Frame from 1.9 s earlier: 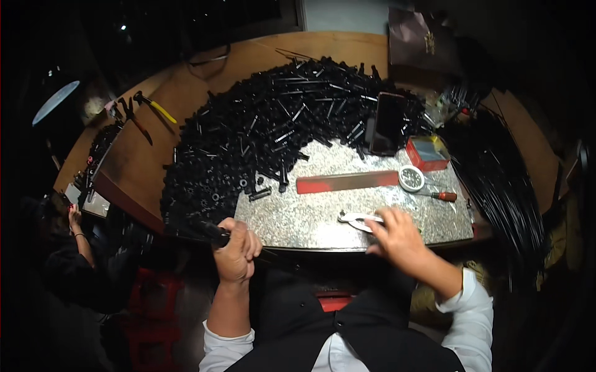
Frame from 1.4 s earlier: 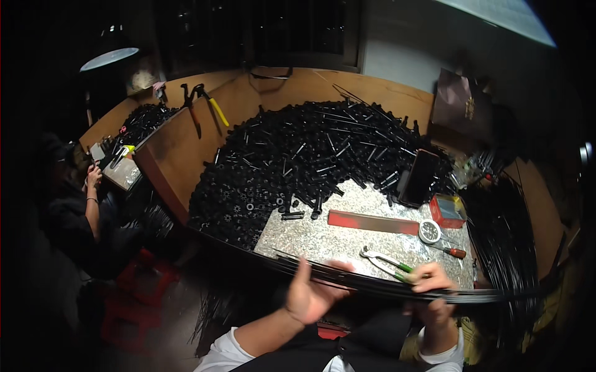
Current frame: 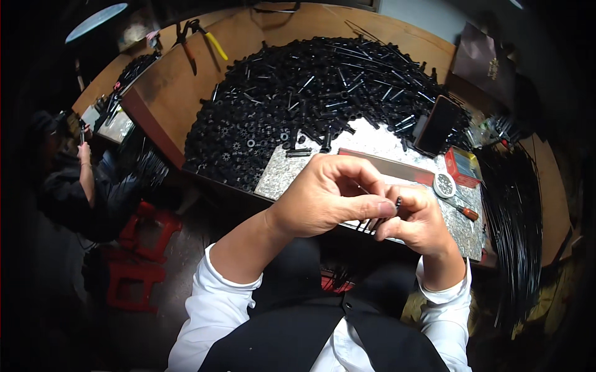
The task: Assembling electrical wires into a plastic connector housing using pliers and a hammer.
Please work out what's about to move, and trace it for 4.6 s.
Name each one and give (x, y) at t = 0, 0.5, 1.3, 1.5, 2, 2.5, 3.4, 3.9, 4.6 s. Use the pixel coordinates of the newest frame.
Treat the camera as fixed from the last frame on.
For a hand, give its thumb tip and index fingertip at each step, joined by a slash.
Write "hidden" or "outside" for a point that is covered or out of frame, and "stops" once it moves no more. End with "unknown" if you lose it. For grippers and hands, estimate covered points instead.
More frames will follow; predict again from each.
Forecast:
bundle of thin black rods: (371, 225) (365, 212) (371, 199) (381, 199) (381, 200) (364, 205) (367, 205) (365, 205) (370, 209)
black plastic notched hub: hidden hidden hidden hidden (247, 138) (352, 158) (358, 167) (363, 171) (370, 177)
left hand: (384, 210)/(381, 200) (378, 179)/(379, 178) (345, 153)/(348, 145) (242, 143)/(236, 142) (250, 143)/(246, 139) (348, 170)/(355, 146) (354, 184)/(363, 157) (353, 176)/(366, 163) (356, 185)/(370, 170)
right hand: (371, 231)/(390, 225) (370, 196)/(370, 189) (371, 192)/(375, 177) (384, 187)/(388, 175) (381, 186)/(390, 182) (359, 191)/(369, 190) (355, 192)/(368, 192) (360, 193)/(347, 174) (363, 198)/(360, 202)

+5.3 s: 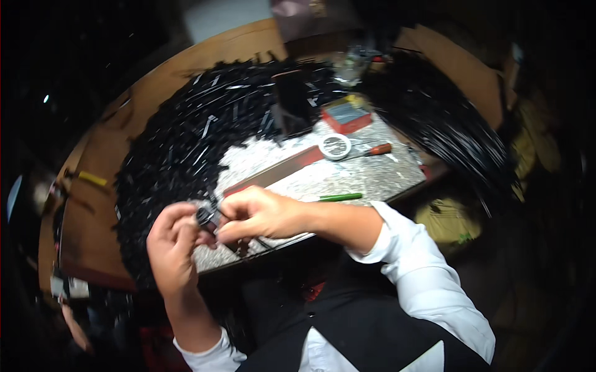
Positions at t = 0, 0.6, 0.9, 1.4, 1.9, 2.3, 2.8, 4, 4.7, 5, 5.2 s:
green-handled pliers: (328, 199) (328, 199) (328, 199) (328, 199) (328, 199) (309, 207) (303, 208) (292, 250) (309, 277) (299, 263) (302, 263)
bundle of thin black rods: (237, 240) (240, 243) (238, 253) (245, 261) (230, 265) (236, 257) (242, 264) hidden hidden hidden hidden
black plastic notched hub: (205, 216) (193, 214) (194, 234) (197, 239) (179, 249) (199, 242) (216, 260) (241, 270) (249, 277) (253, 273) (252, 274)
left hand: (196, 219)/(192, 206) (195, 222)/(192, 205) (206, 236)/(199, 222) (205, 240)/(205, 225) (193, 236)/(190, 229) (211, 231)/(215, 234) (229, 247)/(227, 249) (276, 273)/(258, 257) (281, 295)/(269, 272) (287, 297)/(275, 265) (281, 298)/(271, 258)
right hand: (221, 239)/(234, 235) (220, 241)/(226, 233) (225, 252)/(235, 243) (228, 261)/(243, 250) (248, 268)/(259, 245) (311, 216)/(319, 200) (320, 217)/(329, 208) (323, 238)/(328, 231) (336, 281)/(339, 285) (342, 265)/(307, 247) (341, 260)/(308, 250)

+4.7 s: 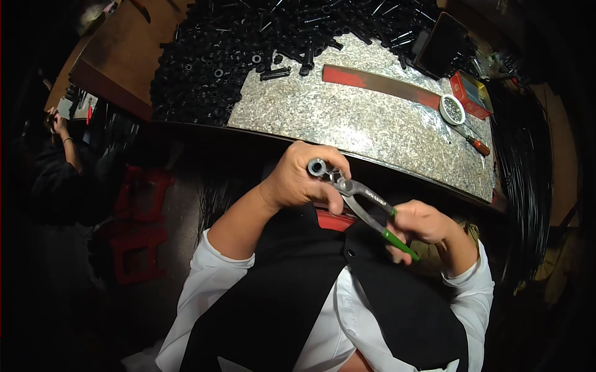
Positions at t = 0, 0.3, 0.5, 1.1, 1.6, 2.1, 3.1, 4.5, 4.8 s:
green-handled pliers: (371, 207) (367, 186) (370, 189) (368, 178) (438, 94) (433, 87) (426, 133) (400, 148) (368, 132)
black plastic notched hub: (317, 167) (321, 166) (324, 166) (318, 160) (319, 173) (321, 174) (346, 182) (327, 166) (322, 165)
left hand: (345, 211)/(341, 175) (349, 216)/(347, 172) (349, 215)/(351, 162) (349, 197)/(346, 147) (347, 215)/(341, 143) (350, 217)/(343, 144) (385, 209)/(370, 141) (363, 195)/(339, 129) (357, 202)/(336, 128)
right hand: (392, 228)/(388, 234) (399, 216)/(387, 176) (403, 210)/(382, 179) (393, 195)/(394, 180) (454, 113)/(458, 110) (450, 106)/(452, 104) (380, 143)/(382, 139) (343, 173)/(343, 167) (331, 180)/(336, 151)

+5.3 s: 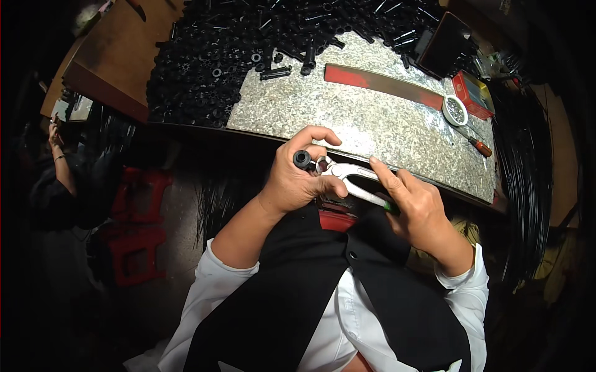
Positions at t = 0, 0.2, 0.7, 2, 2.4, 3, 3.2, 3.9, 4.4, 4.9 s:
green-handled pliers: (358, 182) (366, 177) (378, 179) (460, 157) (480, 168) stops
black plastic notched hub: (302, 159) (308, 158) (317, 162) hidden hidden hidden hidden hidden hidden hidden
bundle of thin black rods: hidden hidden hidden hidden hidden hidden hidden (577, 162) (544, 63) (378, 19)
left hand: (348, 198)/(335, 140) (355, 196)/(342, 143) (367, 188)/(342, 141) unknown
right hand: (391, 209)/(373, 162) (397, 195)/(384, 155) (413, 186)/(393, 155) (420, 177)/(432, 142) (529, 163)/(537, 154) (539, 172)/(539, 173) (546, 164)/(546, 170) (578, 166)/(576, 182) (555, 86)/(550, 100) (420, 82)/(422, 86)

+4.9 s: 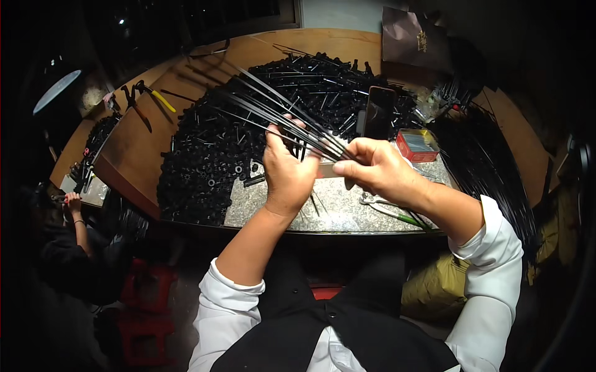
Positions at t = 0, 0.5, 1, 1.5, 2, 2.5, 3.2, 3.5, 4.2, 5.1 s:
bundle of thin black rods: (303, 133) (303, 156) (322, 148) (319, 207) (330, 203) (330, 198) (329, 198) (328, 196) (328, 196) hidden
left hand: (325, 143)/(293, 117) (280, 122)/(278, 117) (328, 130)/(335, 117) (324, 258)/(338, 216) unknown
right hand: (336, 167)/(342, 168) (362, 230)/(351, 212) (353, 237)/(354, 246) (336, 257)/(332, 250) (370, 257)/(359, 246) (426, 145)/(424, 143) (426, 142)/(423, 138) (387, 144)/(375, 133) (352, 159)/(337, 148) (350, 158)/(339, 150)

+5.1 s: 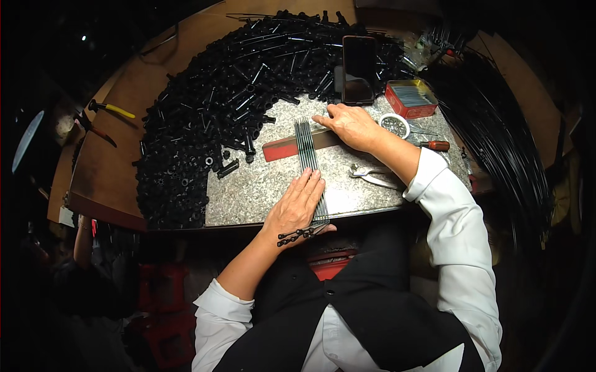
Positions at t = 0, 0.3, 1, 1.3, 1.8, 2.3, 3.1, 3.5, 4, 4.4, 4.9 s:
short thin metal wire: hidden hidden (318, 122) (318, 120) (318, 121) (326, 93) (380, 83) (315, 121) stops
right hand: (332, 124)/(317, 116) (331, 123)/(317, 116) (336, 119)/(333, 115) (337, 116)/(332, 114) (330, 118)/(326, 115) (348, 100)/(339, 90) (396, 90)/(392, 84) (338, 119)/(325, 114) (336, 119)/(326, 114) (330, 120)/(329, 118) (328, 118)/(327, 117)

